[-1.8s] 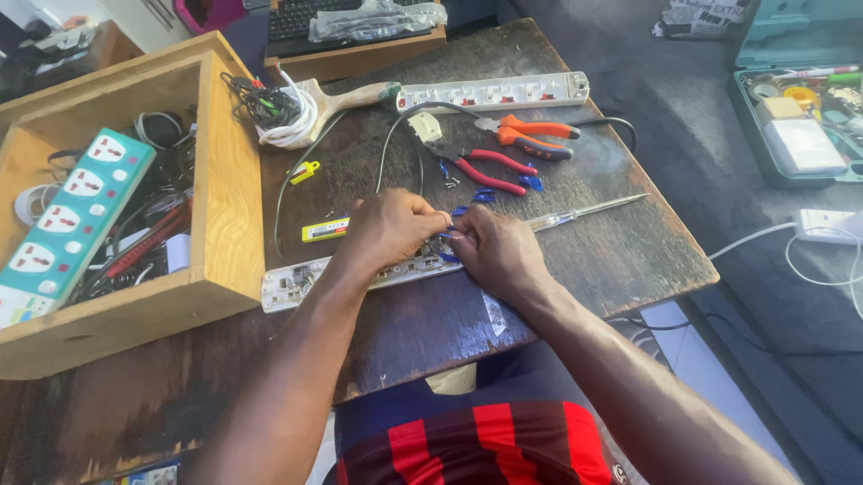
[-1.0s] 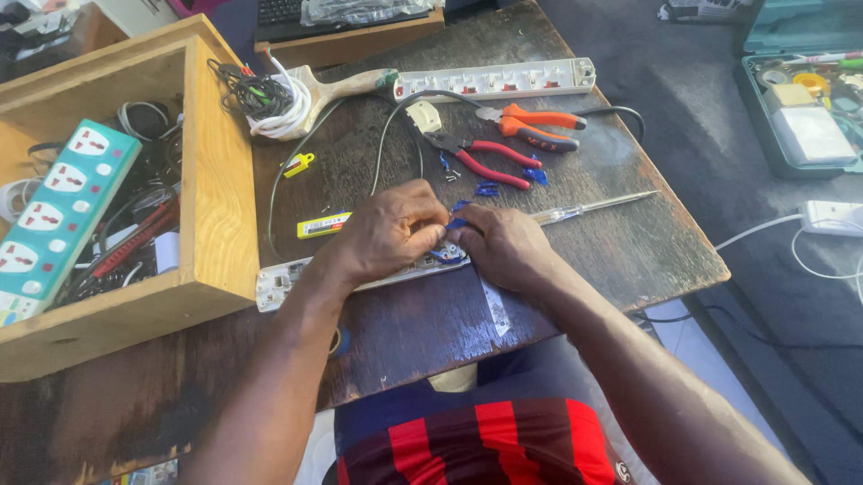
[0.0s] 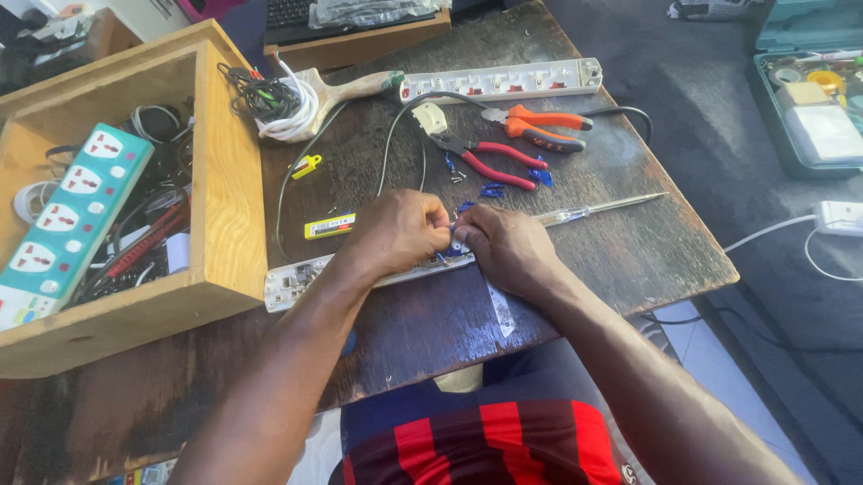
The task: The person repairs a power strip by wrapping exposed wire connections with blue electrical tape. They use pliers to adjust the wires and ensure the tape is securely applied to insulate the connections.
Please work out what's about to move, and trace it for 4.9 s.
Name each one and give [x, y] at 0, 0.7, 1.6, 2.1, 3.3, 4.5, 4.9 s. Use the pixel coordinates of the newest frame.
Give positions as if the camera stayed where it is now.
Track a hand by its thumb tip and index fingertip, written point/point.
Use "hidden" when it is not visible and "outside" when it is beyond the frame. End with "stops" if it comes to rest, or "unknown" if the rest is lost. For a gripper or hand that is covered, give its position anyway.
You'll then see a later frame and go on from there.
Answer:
left hand: [446, 236]/[440, 228] [452, 229]/[426, 223] [442, 227]/[449, 229] [437, 217]/[435, 223] [447, 232]/[447, 228] stops

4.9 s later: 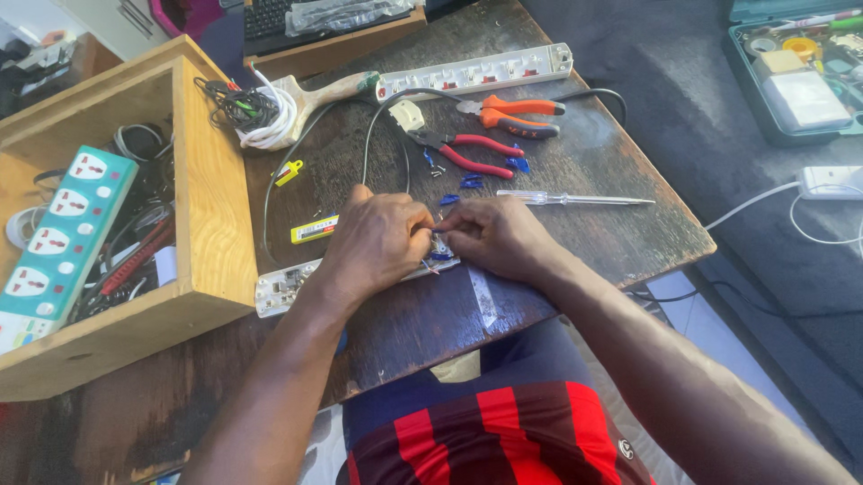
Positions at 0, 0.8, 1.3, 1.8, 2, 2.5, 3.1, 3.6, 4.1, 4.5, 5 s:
strip of blue electrical tape: [436, 230] [437, 231] [439, 230] [432, 241] [429, 247] [430, 250] [435, 247] stops
left hand: [425, 233]/[426, 229] [431, 226]/[426, 224] [427, 231]/[423, 233] [432, 229]/[422, 237] [431, 233]/[419, 236] [429, 238]/[421, 242] [419, 254]/[413, 247] [419, 231]/[414, 205] [459, 235]/[435, 204] [454, 230]/[441, 207] [454, 239]/[433, 191]
right hand: [448, 239]/[444, 228] [447, 229]/[445, 233] [441, 243]/[444, 226] [442, 245]/[440, 231] [438, 244]/[437, 232] [439, 251]/[441, 239] [452, 245]/[449, 234] [458, 237]/[450, 227] [455, 231]/[455, 235] [452, 219]/[461, 221] [463, 222]/[456, 204]

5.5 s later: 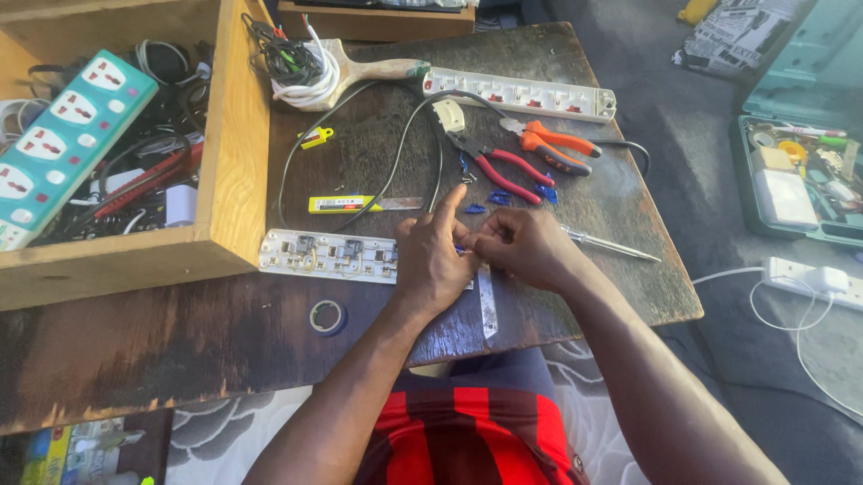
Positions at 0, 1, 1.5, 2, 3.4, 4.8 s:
left hand: [486, 248]/[461, 187] [445, 264]/[450, 247] [468, 239]/[462, 244] [479, 231]/[477, 231] [482, 247]/[478, 240] [480, 242]/[478, 243]
right hand: [474, 243]/[491, 250] [487, 260]/[483, 244] [486, 244]/[483, 246] [488, 240]/[481, 240] [494, 246]/[482, 236] [496, 250]/[497, 239]

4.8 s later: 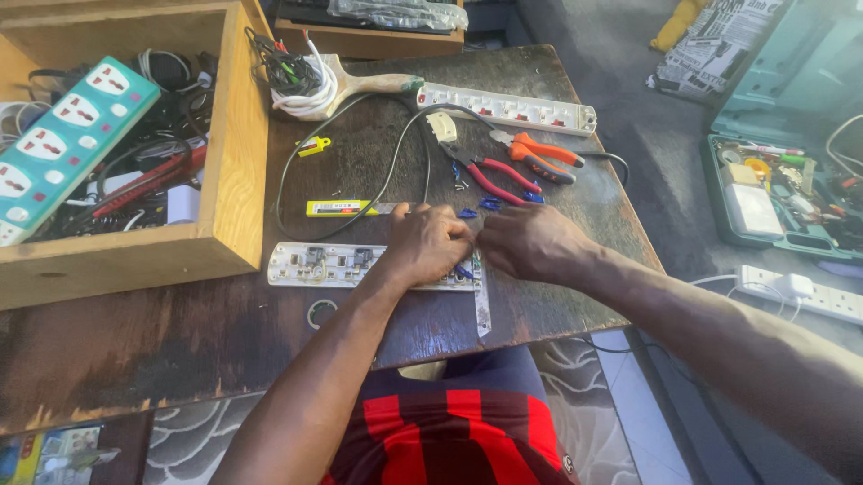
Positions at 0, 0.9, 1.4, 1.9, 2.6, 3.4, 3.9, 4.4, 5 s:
red-handled pliers: [489, 172] [489, 172] [489, 172] [489, 172] [489, 172] [489, 172] [484, 170] [502, 138] [539, 259]
right hand: [486, 253]/[487, 242] [488, 241]/[489, 243] [495, 231]/[493, 255] [486, 235]/[487, 252] [484, 226]/[490, 259] [499, 196]/[502, 181] [481, 175]/[507, 176] [522, 144]/[493, 153] [550, 244]/[550, 282]

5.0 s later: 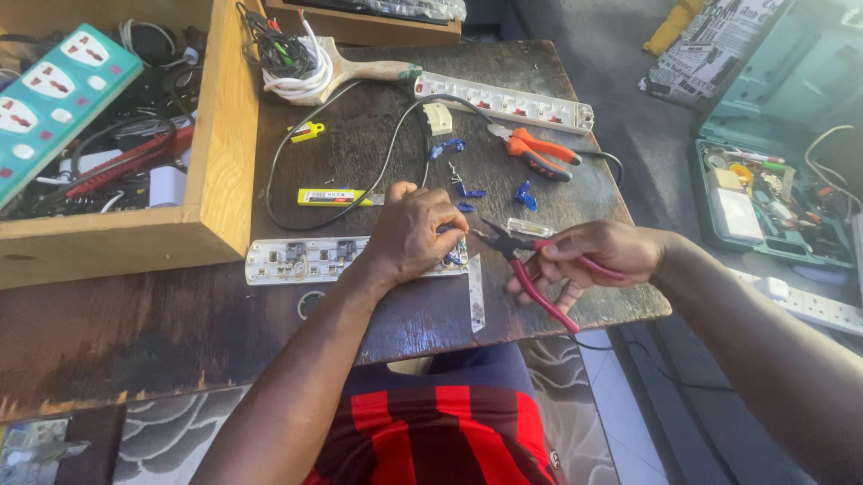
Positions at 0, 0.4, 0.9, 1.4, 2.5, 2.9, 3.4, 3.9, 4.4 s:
red-handled pliers: [537, 263] [541, 270] [532, 264] [524, 237] [535, 262] [534, 260] [552, 234] [537, 263] [534, 247]
right hand: [547, 248]/[546, 287] [547, 257]/[536, 292] [540, 253]/[528, 287] [541, 253]/[533, 233] [554, 264]/[524, 288] [548, 272]/[531, 292] [571, 259]/[542, 243] [558, 278]/[528, 288] [530, 260]/[540, 250]

